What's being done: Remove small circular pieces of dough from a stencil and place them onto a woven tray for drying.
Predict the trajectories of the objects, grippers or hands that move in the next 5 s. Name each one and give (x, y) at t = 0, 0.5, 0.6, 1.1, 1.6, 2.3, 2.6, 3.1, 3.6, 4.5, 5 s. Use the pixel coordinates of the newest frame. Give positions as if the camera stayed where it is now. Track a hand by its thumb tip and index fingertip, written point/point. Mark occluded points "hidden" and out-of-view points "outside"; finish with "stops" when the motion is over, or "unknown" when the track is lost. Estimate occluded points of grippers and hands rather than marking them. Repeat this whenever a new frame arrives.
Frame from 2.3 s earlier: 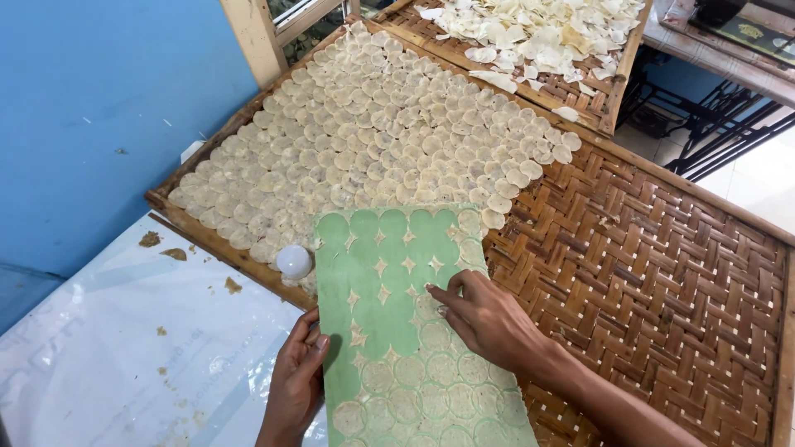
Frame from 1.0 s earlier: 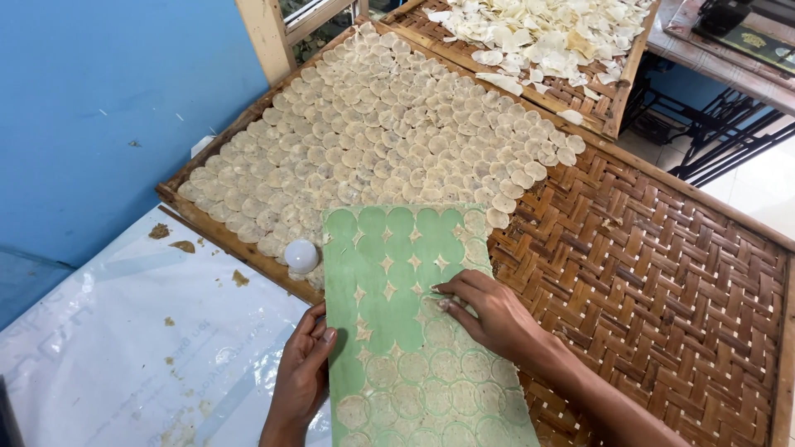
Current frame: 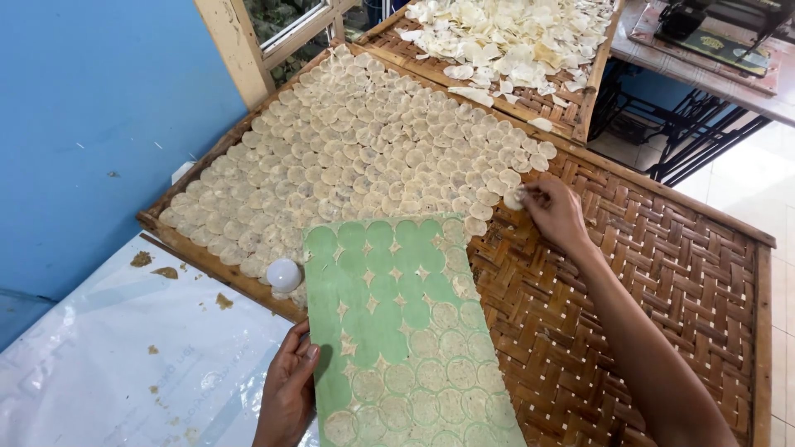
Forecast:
round dough piece 1: (513, 200) (527, 177) (526, 176) (519, 173) stops
round dough piece 2: (445, 315) (445, 315) (445, 315) (445, 315) (445, 315) (451, 318) (451, 317) (461, 332) (472, 357) (525, 205) (547, 171)
right hand: (520, 196)/(522, 190) (527, 173)/(534, 168) (526, 169)/(532, 167) (464, 271)/(457, 257) (457, 322)/(453, 305) (458, 329)/(453, 320) (461, 327)/(457, 318) (469, 343)/(455, 321) (482, 362)/(458, 319) (533, 203)/(534, 194) (543, 168)/(548, 162)

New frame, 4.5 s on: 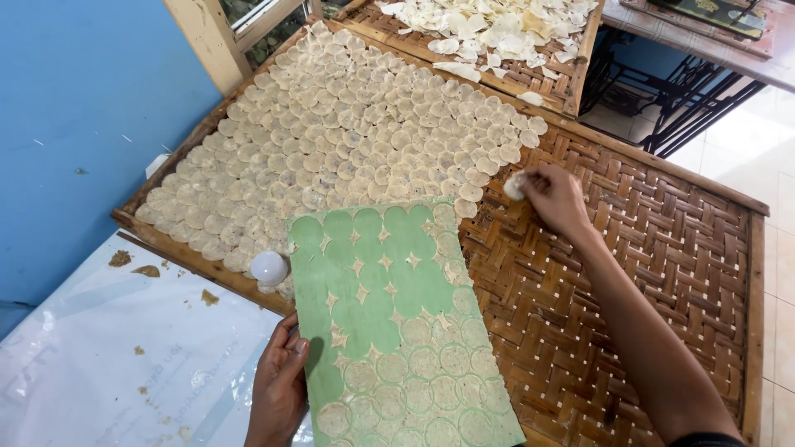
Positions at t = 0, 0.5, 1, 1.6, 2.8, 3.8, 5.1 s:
round dough piece 2: (514, 186) (536, 151) (523, 152) stops
round dough piece 3: (465, 299) (465, 299) (465, 299) (464, 301) (481, 295) (510, 167) (504, 167)
left hand: (307, 347)/(311, 313) (307, 347)/(311, 312) (297, 335)/(312, 316) stops
right hand: (523, 184)/(524, 175) (532, 147)/(537, 141) (484, 257)/(476, 244) (477, 304)/(469, 294) (489, 298)/(485, 292) (515, 163)/(520, 154) (488, 337)/(477, 322)

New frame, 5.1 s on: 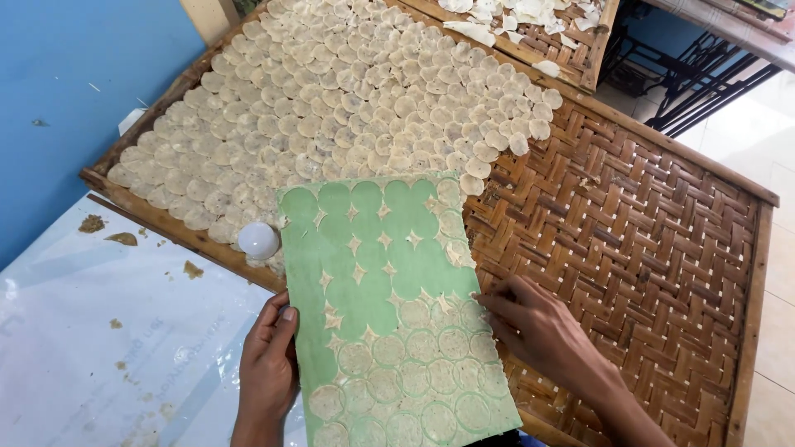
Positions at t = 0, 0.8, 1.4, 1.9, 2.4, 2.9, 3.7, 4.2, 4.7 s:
green stencil sheet: (389, 312) (371, 299) (374, 299) (377, 299) (378, 300) (357, 288) stops
round dough piece 4: (475, 315) (469, 298) (508, 213) (545, 137) (541, 140) (532, 141) stops
round dough piece 5: (453, 344) (453, 344) (453, 344) (453, 344) (453, 344) (453, 344) (453, 344) (416, 305) (459, 262)
left hand: (292, 313)/(305, 293) (275, 313)/(287, 291) (278, 312)/(288, 290) (279, 312)/(291, 290) (280, 312)/(292, 289) (263, 315)/(270, 295) stops
right hand: (489, 320)/(479, 304) (477, 308)/(474, 295) (519, 219)/(516, 205) (540, 138)/(546, 134) (549, 139)/(550, 123) (472, 235)/(459, 225) (439, 300)/(439, 285) (438, 297)/(435, 285) (482, 260)/(479, 252)

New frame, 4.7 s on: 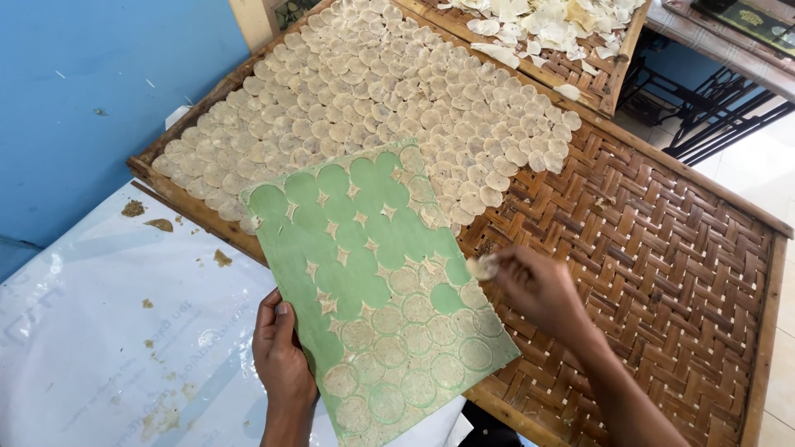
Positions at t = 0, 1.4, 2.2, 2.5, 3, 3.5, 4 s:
round dough piece 5: (481, 267) (525, 172) stops
round dough piece 6: (404, 281) (404, 281) (400, 279) (414, 283) (492, 223) (517, 181) (514, 182)
right hand: (498, 272)/(495, 264) (499, 218)/(494, 206) (406, 283)/(405, 271) (417, 290)/(414, 280) (501, 221)/(501, 213) (521, 180)/(523, 168) (473, 256)/(467, 247)

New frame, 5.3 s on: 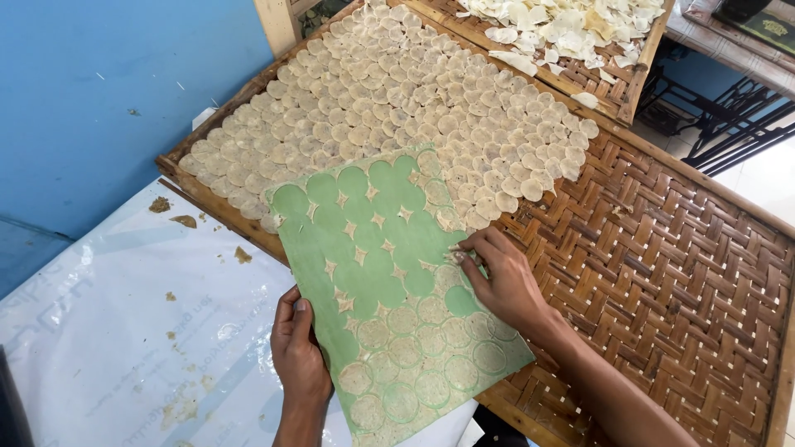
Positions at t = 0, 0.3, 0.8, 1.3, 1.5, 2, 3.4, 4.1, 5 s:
round dough piece 7: (447, 277) (447, 277) (447, 277) (447, 277) (447, 277) (449, 284) (526, 202) (520, 203) (520, 203)
right hand: (464, 259)/(460, 252) (464, 258)/(468, 243) (472, 257)/(477, 245) (475, 258)/(479, 244) (466, 270)/(453, 257) (456, 288)/(457, 276) (531, 201)/(531, 192) (445, 315)/(427, 299) (439, 318)/(436, 308)

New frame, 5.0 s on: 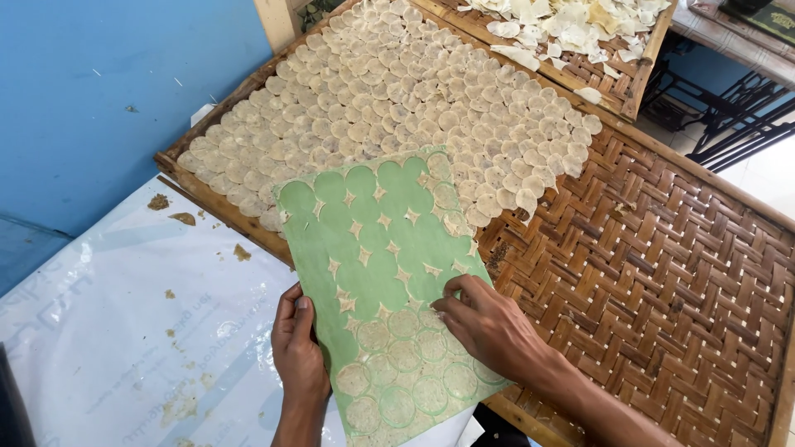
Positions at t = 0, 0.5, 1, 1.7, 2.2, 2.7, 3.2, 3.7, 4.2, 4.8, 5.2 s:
green stencil sheet: (391, 292) (392, 293) (392, 291) (396, 280) (452, 244) (464, 248) (469, 251) (469, 251) (476, 253) stops
round dough piece 8: (436, 312) (457, 302) (510, 249) (609, 134) (649, 121) (625, 126) stops
round dough piece 9: (402, 323) (402, 323) (402, 323) (402, 323) (402, 323) (402, 323) (402, 323) (479, 287) (566, 203) (622, 138) (617, 139)
left hand: (305, 302)/(315, 284) (304, 303)/(314, 284) (305, 303)/(312, 286) (305, 295)/(309, 276) (368, 235)/(375, 221) (379, 232)/(386, 213) (386, 233)/(394, 216) stops
right hand: (442, 316)/(439, 305) (462, 309)/(460, 301) (528, 253)/(523, 240) (612, 130)/(617, 126) (617, 128)/(622, 126) (547, 242)/(539, 228) (481, 288)/(471, 267) (486, 292)/(483, 286) (573, 203)/(572, 196) (617, 141)/(621, 135) (620, 139)/(622, 134)

